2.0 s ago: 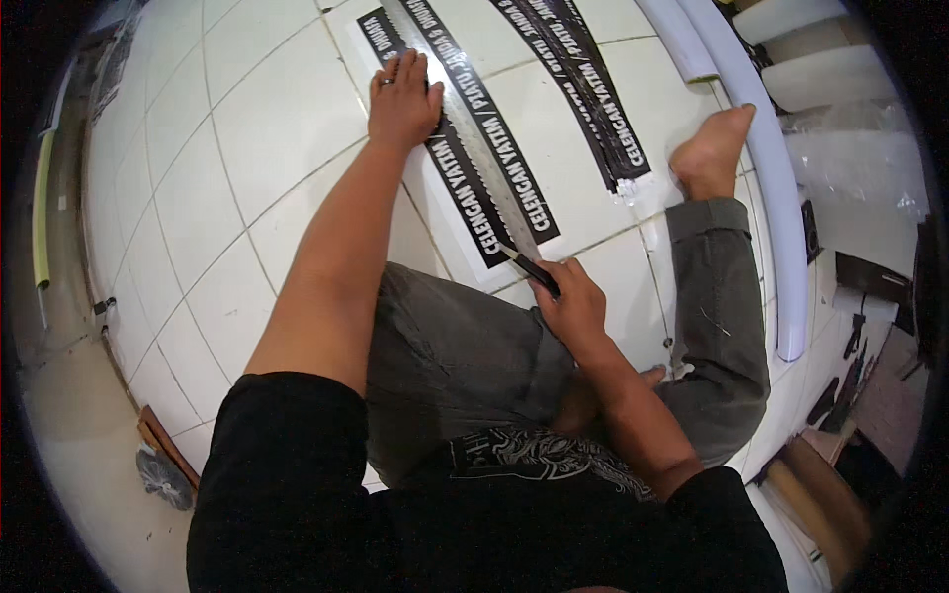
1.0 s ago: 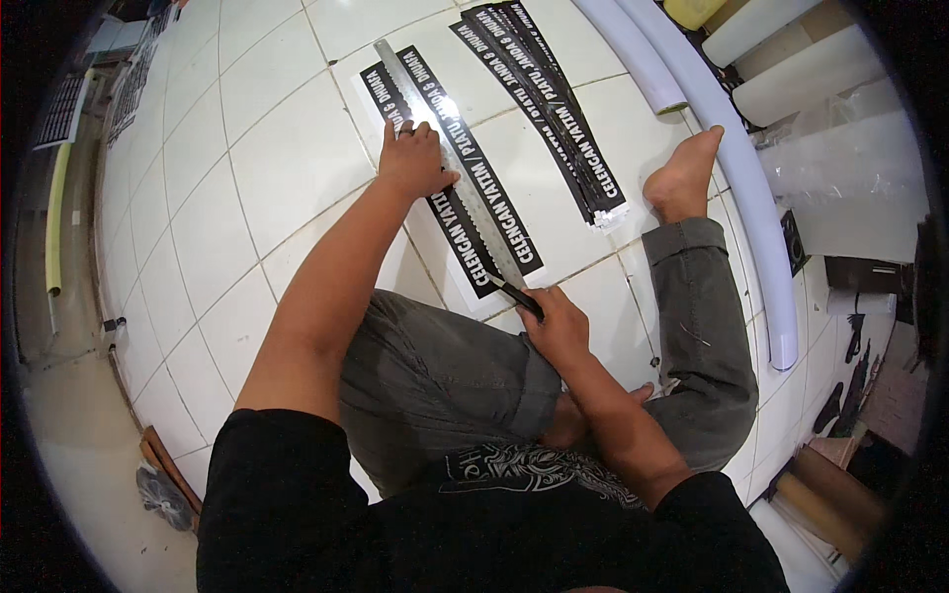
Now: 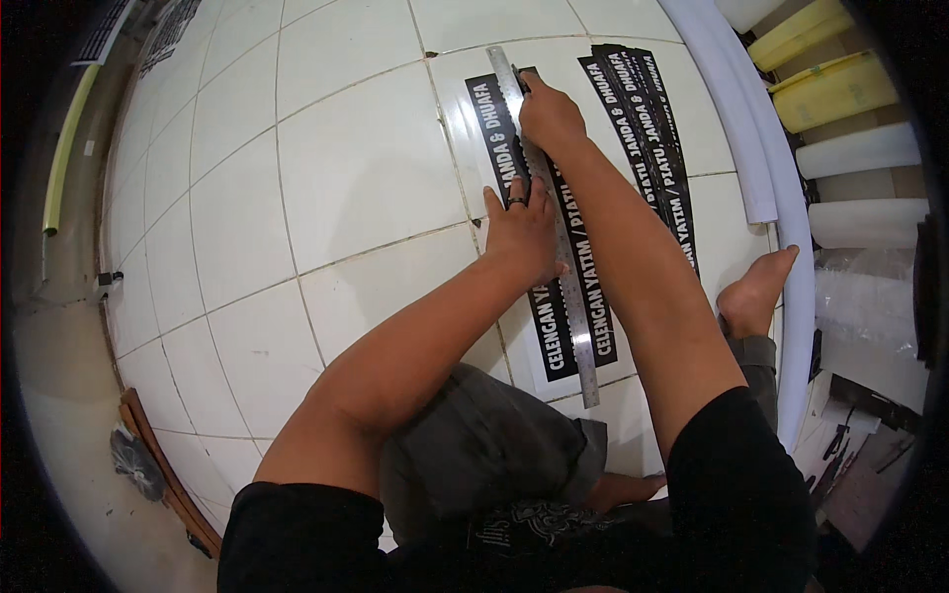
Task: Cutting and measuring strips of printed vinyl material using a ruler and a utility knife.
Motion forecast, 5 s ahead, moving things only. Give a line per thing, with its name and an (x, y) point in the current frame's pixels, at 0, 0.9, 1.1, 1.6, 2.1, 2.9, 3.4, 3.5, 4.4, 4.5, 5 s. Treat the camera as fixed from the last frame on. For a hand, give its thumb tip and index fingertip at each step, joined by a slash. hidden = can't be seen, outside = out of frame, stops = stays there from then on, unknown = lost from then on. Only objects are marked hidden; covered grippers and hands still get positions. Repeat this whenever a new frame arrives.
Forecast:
long steel ruler: (556, 225) (556, 231) (562, 233) (559, 249) (566, 256) (559, 240) (558, 243) (558, 243) (579, 228) (580, 228) (558, 230)
black utility knife: (523, 85) (544, 145) (566, 199) (593, 334) (602, 387) (610, 335) (685, 337) (693, 326) (605, 376) (597, 371) (580, 374)
black vinyl strip with white lettering: (574, 216) (574, 216) (574, 216) (574, 216) (574, 216) (581, 217) (642, 228) (666, 211) (674, 189) stops
black vinyl strip with white lettering: (525, 230) (525, 230) (525, 230) (525, 230) (525, 230) (525, 230) (525, 230) (525, 230) (553, 233) (554, 235) (545, 237)
left hand: (560, 268)/(541, 193) (558, 266)/(540, 193) (561, 265)/(544, 187) (558, 257)/(541, 182) (557, 258)/(538, 180) (552, 258)/(557, 173) (601, 108)/(607, 108) (628, 90)/(628, 84) (536, 179)/(517, 142) (535, 179)/(519, 143) (541, 175)/(515, 134)
right hand: (530, 97)/(529, 76) (549, 155)/(545, 132) (571, 215)/(572, 183) (599, 351)/(597, 316) (605, 425)/(609, 388) (605, 349)/(616, 325) (666, 353)/(681, 319) (675, 335)/(689, 307) (594, 382)/(613, 361) (589, 386)/(606, 365) (580, 390)/(591, 367)

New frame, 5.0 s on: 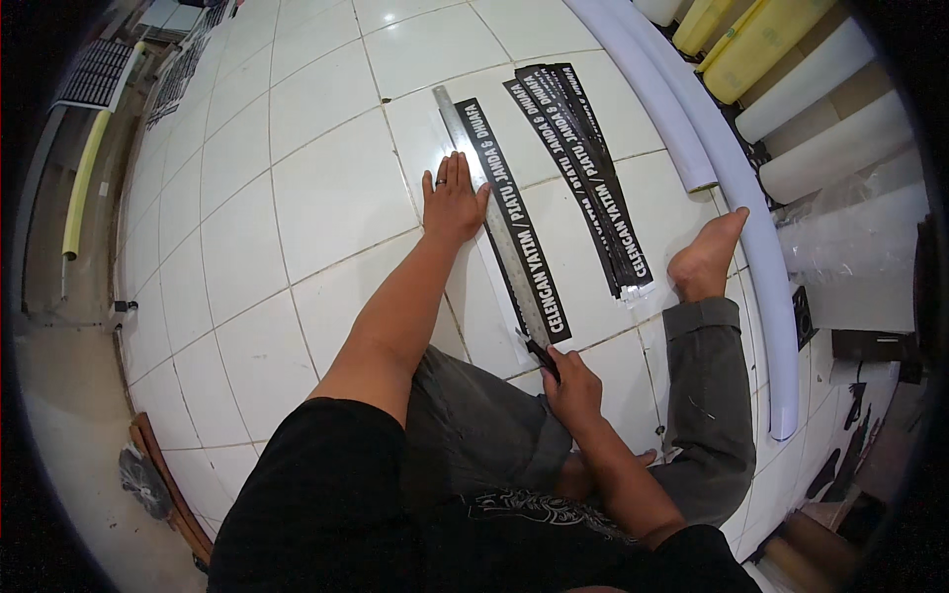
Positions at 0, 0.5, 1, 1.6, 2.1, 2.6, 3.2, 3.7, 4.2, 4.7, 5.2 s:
black utility knife: (543, 357) (542, 354) (546, 361) (547, 364) (548, 363) (548, 366) (550, 367) (548, 363) (565, 352) (474, 110) (467, 117)
left hand: (484, 186)/(459, 156) (482, 183)/(466, 153) (481, 186)/(470, 156) (477, 182)/(466, 150) (479, 179)/(466, 147) (481, 181)/(467, 153) (482, 182)/(468, 153) (495, 213)/(469, 153) (502, 249)/(479, 179) (512, 258)/(490, 188) unknown
right hand: (545, 373)/(552, 349) (542, 370)/(550, 345) (545, 374)/(553, 351) (547, 378)/(558, 358) (547, 376)/(556, 355) (549, 378)/(555, 358) (550, 379)/(557, 359) (549, 376)/(555, 358) (553, 353)/(560, 337) (481, 127)/(482, 102) (473, 126)/(474, 110)

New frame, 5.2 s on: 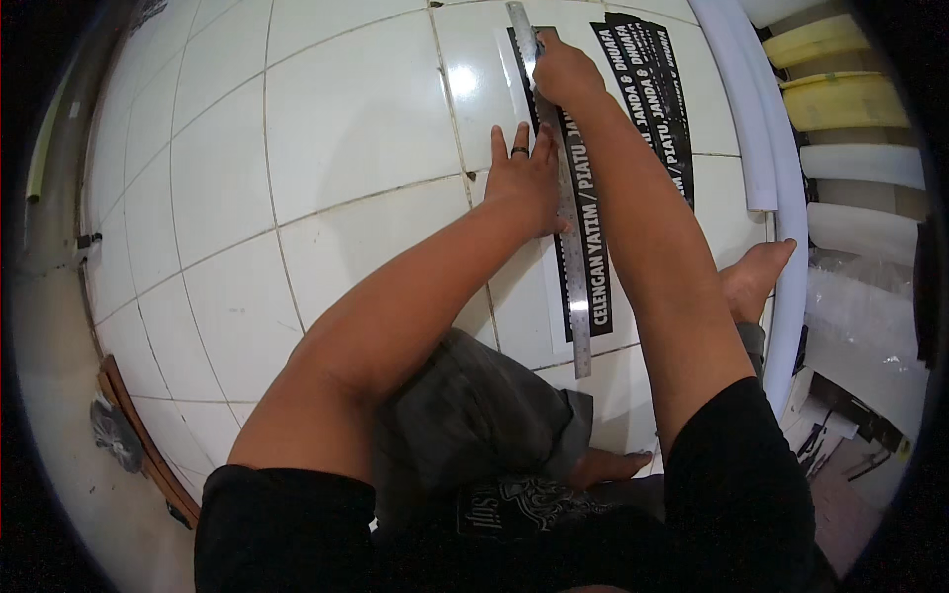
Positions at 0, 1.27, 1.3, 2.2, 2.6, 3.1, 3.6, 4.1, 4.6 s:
black utility knife: (537, 49) (589, 291) (589, 299) (616, 352) (614, 292) (589, 275) (592, 296) (596, 352) (602, 307)
black vinyl strip with white lettering: (584, 182) (584, 182) (584, 182) (585, 193) (590, 190) (590, 185) (592, 192) (592, 199) (602, 191)
right hand: (544, 62)/(546, 44) (597, 309)/(595, 274) (597, 317)/(595, 282) (604, 370)/(622, 334) (601, 310)/(620, 281) (592, 296)/(595, 259) (596, 319)/(595, 282) (599, 389)/(603, 354) (598, 321)/(609, 296)

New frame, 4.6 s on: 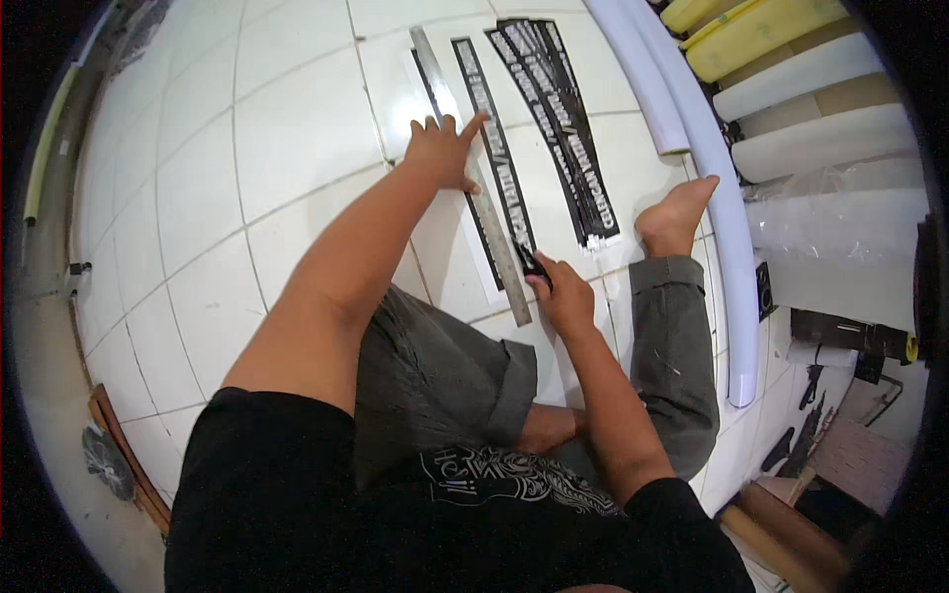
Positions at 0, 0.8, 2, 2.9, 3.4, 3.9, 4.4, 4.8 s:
long steel ruler: (473, 173) (460, 179) (486, 189) (586, 246) (575, 243) (569, 215) (503, 163) (486, 186)
black utility knife: (532, 265) (611, 225) (548, 303) (696, 319) (616, 349) (603, 327) (543, 227) (529, 242)
black vinyl strip with white lettering: (498, 154) (575, 140) (586, 139) stops
black vinyl strip with white lettering: (460, 173) (460, 173) (460, 173) (460, 173) (479, 184) (394, 186) (454, 168) (466, 186)
left hand: (471, 191)/(483, 110) (547, 63)/(536, 57) (474, 192)/(448, 187) (496, 114)/(506, 105) (488, 161)/(490, 124) (411, 172)/(397, 141) (442, 130)/(434, 110) (442, 139)/(438, 102)
right hand: (530, 279)/(537, 255) (596, 245)/(608, 222) (533, 334)/(554, 321) (703, 324)/(671, 342) (586, 386)/(592, 347) (578, 359)/(582, 321) (527, 257)/(526, 227) (519, 266)/(516, 245)

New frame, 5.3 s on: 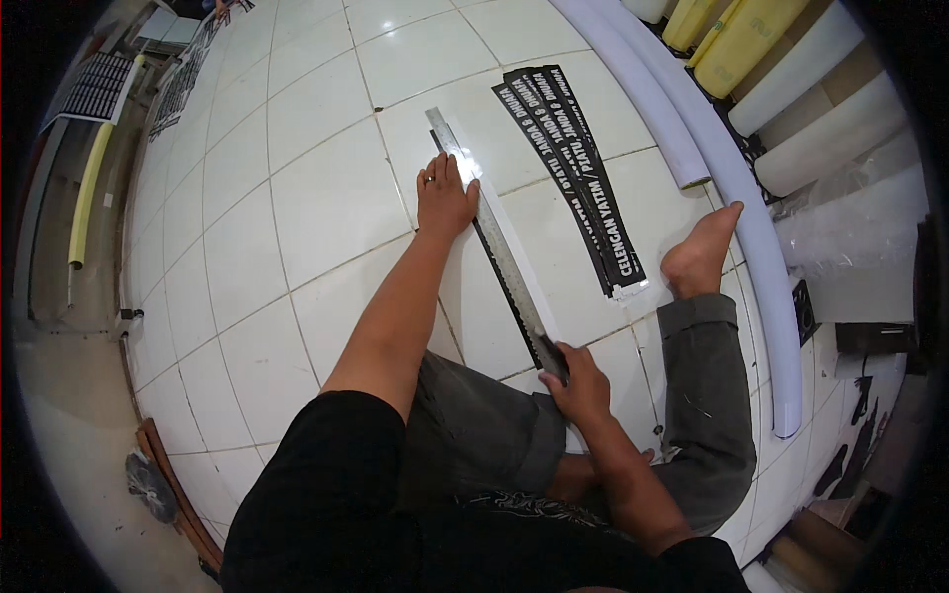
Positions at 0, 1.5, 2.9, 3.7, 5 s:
long steel ruler: (498, 249) (500, 252) (501, 242) (496, 242) (515, 238)
black utility knife: (552, 354) (549, 369) (547, 367) (543, 363) (464, 130)
left hand: (475, 184)/(450, 158) (460, 167)/(448, 142) (467, 173)/(454, 147) (482, 217)/(459, 175) (500, 240)/(479, 183)
right hand: (549, 370)/(561, 341) (549, 384)/(559, 363) (553, 382)/(552, 354) (548, 378)/(548, 351) (468, 140)/(466, 120)

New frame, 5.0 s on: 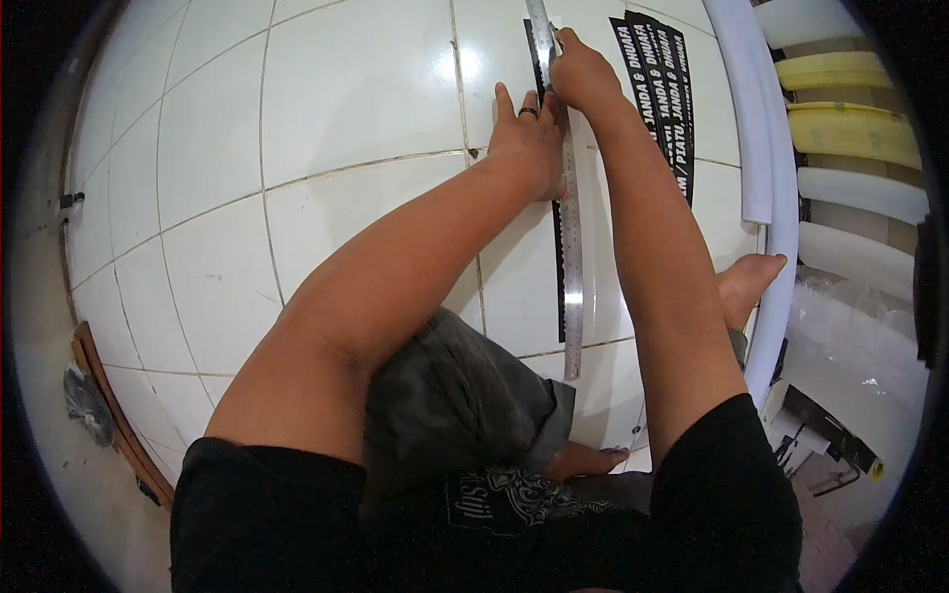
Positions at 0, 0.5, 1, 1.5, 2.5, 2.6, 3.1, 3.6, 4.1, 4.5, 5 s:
long steel ruler: (568, 190) (568, 191) (565, 191) (556, 190) (521, 157) (521, 157) (521, 157) (536, 157) (539, 151) (532, 164) (541, 177)
black utility knife: (558, 44) (578, 160) (583, 310) (579, 355) (719, 496) (694, 556) (642, 449) (589, 320) (600, 306) (601, 317) (609, 335)
black vinyl strip with white lettering: (555, 185) (555, 185) (555, 185) (555, 185) (555, 185) (555, 185) (530, 188) (555, 195) (552, 196) (451, 157) (282, 283)
thin white vinyl offcut strip: (583, 190) (583, 190) (583, 190) (583, 190) (737, 470) (736, 507) hidden hidden hidden hidden hidden
left hand: (559, 191)/(554, 113) (557, 188)/(551, 105) (555, 186)/(549, 104) (549, 177)/(545, 100) (518, 140)/(514, 87) (535, 153)/(542, 108) (506, 233)/(521, 181) (522, 250)/(538, 203) (517, 239)/(528, 195) (402, 210)/(426, 167) (288, 283)/(237, 274)
right hand: (561, 60)/(562, 34) (581, 198)/(583, 161) (579, 351)/(589, 310) (578, 399)/(584, 364) (708, 493)/(720, 482) (677, 550)/(689, 543) (640, 454)/(653, 440) (576, 343)/(592, 336) (583, 334)/(603, 323) (589, 335)/(607, 327) (593, 343)/(610, 337)

